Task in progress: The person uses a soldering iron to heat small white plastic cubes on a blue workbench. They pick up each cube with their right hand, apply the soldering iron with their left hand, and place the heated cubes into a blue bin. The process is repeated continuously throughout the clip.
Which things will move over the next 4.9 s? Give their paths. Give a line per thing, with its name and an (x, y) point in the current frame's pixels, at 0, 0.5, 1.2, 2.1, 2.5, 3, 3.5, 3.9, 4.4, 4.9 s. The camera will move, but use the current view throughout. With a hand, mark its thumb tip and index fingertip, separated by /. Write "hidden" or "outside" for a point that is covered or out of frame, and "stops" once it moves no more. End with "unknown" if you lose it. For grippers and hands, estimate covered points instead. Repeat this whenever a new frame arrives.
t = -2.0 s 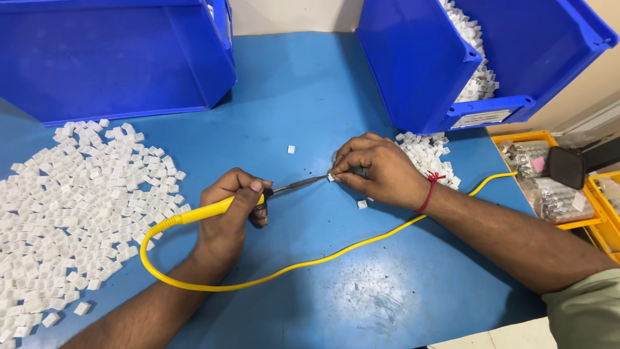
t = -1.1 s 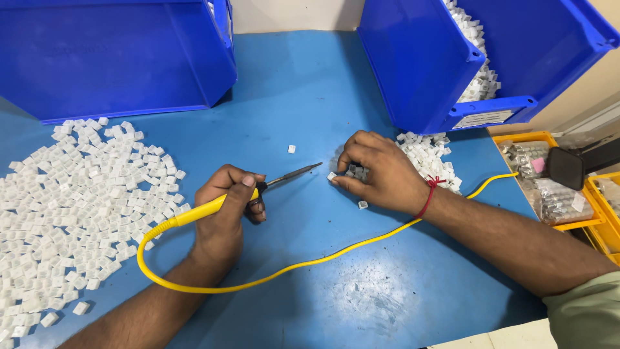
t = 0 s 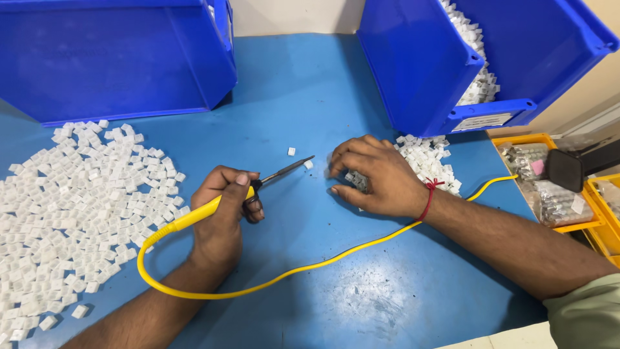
yellow soldering iron: (232, 197) (227, 195) (230, 194) (237, 196) (238, 195) (239, 195) (240, 201) (242, 203) (244, 204) (239, 198)
left hand: (242, 178)/(255, 183) (235, 171)/(246, 174) (241, 175)/(251, 178) (248, 178)/(260, 182) (248, 177)/(258, 182) (249, 178)/(260, 183) (253, 185)/(262, 193) (256, 185)/(267, 193) (260, 187)/(270, 196) (249, 179)/(260, 187)
right hand: (337, 192)/(335, 178) (333, 184)/(322, 162) (343, 183)/(340, 173) (334, 181)/(331, 163) (331, 187)/(329, 174) (330, 188)/(330, 176) (337, 181)/(329, 171) (337, 182)/(330, 174) (337, 181)/(330, 174) (332, 185)/(335, 174)

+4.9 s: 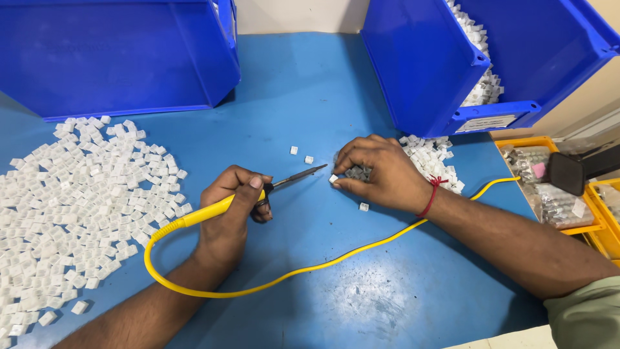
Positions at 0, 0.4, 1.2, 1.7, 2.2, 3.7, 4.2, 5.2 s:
left hand: (255, 180)/(266, 187) (251, 177)/(264, 183) (260, 186)/(269, 194) (262, 187)/(271, 196) (248, 180)/(261, 186) (262, 188)/(270, 195) (263, 187)/(271, 197) (259, 179)/(254, 183)

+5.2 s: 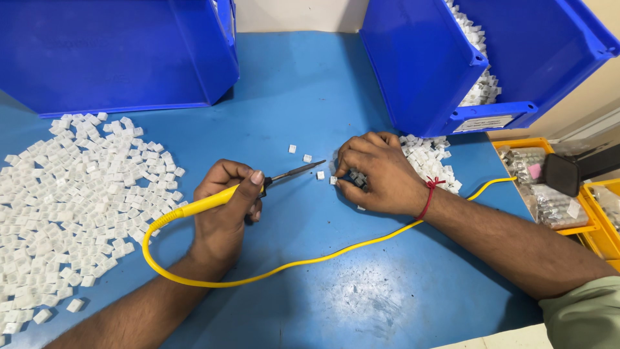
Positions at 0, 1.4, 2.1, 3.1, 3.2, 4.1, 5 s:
left hand: (257, 176)/(252, 180) (265, 181)/(264, 185) (268, 184)/(267, 186) (243, 172)/(245, 178) (243, 172)/(245, 177) (243, 174)/(247, 178) (256, 182)/(254, 194)
right hand: (342, 186)/(343, 177) (346, 187)/(330, 185) (345, 187)/(330, 183) (341, 186)/(347, 173) (347, 180)/(352, 172) (353, 178)/(350, 169) (342, 177)/(343, 173)

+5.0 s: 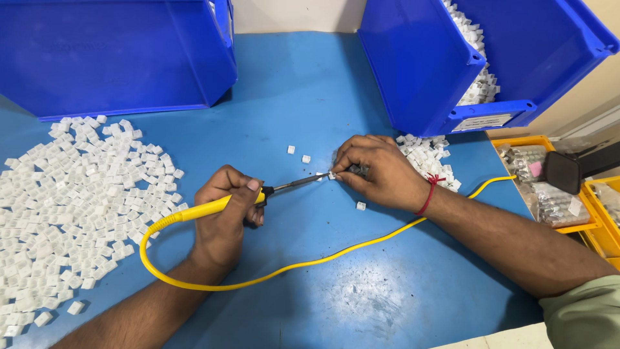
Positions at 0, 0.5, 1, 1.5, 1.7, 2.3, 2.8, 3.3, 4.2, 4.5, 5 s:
yellow soldering iron: (241, 199) (243, 201) (236, 194) (232, 193) (232, 193) (231, 193) (224, 189) (227, 189) (232, 191) (233, 192) (238, 201)
small white plastic cube: (319, 176) (319, 176) (319, 176) (319, 176) (319, 176) (319, 176) (318, 176) (299, 163) stops
small white plastic cube: (331, 175) (331, 176) (330, 176) (330, 175) (331, 176) (312, 163) stops
left hand: (254, 183)/(252, 194) (259, 185)/(257, 196) (244, 179)/(246, 184) (239, 175)/(244, 180) (239, 176)/(244, 181) (239, 175)/(243, 179) (231, 170)/(235, 174) (232, 171)/(238, 172) (238, 173)/(244, 176) (240, 175)/(246, 177) (246, 184)/(247, 197)
right hand: (340, 177)/(340, 173) (338, 178)/(341, 174) (337, 183)/(341, 172) (331, 187)/(339, 173) (333, 183)/(332, 176) (331, 187)/(341, 171) (331, 204)/(323, 180) (347, 175)/(350, 162) (336, 178)/(339, 163) (333, 185)/(327, 175) (339, 181)/(331, 176)

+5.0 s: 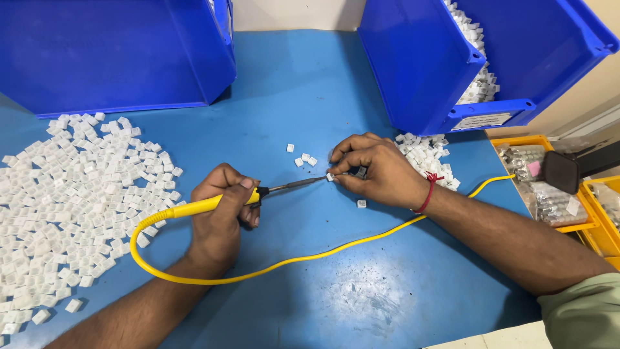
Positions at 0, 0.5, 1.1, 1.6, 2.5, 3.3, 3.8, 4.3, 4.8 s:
small white plastic cube: (330, 176) (330, 177) (330, 176) (327, 177) (328, 177) (304, 179) stops

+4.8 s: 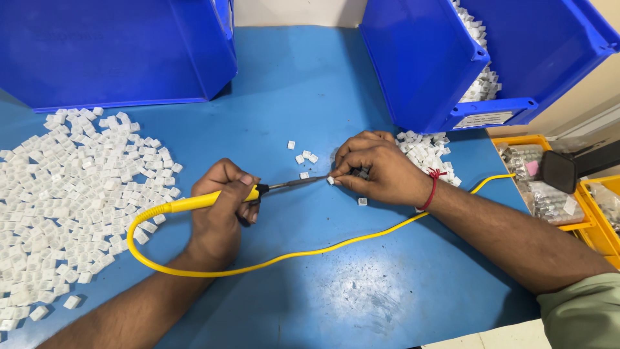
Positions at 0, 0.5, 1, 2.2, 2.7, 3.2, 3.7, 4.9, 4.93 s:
small white plastic cube: (331, 180) (329, 179) (330, 179) (329, 176) (304, 167) stops
left hand: (245, 180)/(249, 190) (239, 175)/(243, 185) (241, 175)/(245, 185) (241, 176)/(246, 185) (238, 173)/(244, 176) (236, 171)/(242, 174) (239, 172)/(244, 175) (247, 179)/(252, 187) (247, 179)/(252, 187)
right hand: (339, 184)/(336, 180) (338, 186)/(334, 175) (337, 186)/(334, 178) (338, 184)/(334, 174) (346, 184)/(346, 163) (330, 197)/(341, 185) (326, 193)/(337, 177) (339, 179)/(339, 175) (339, 179)/(339, 175)

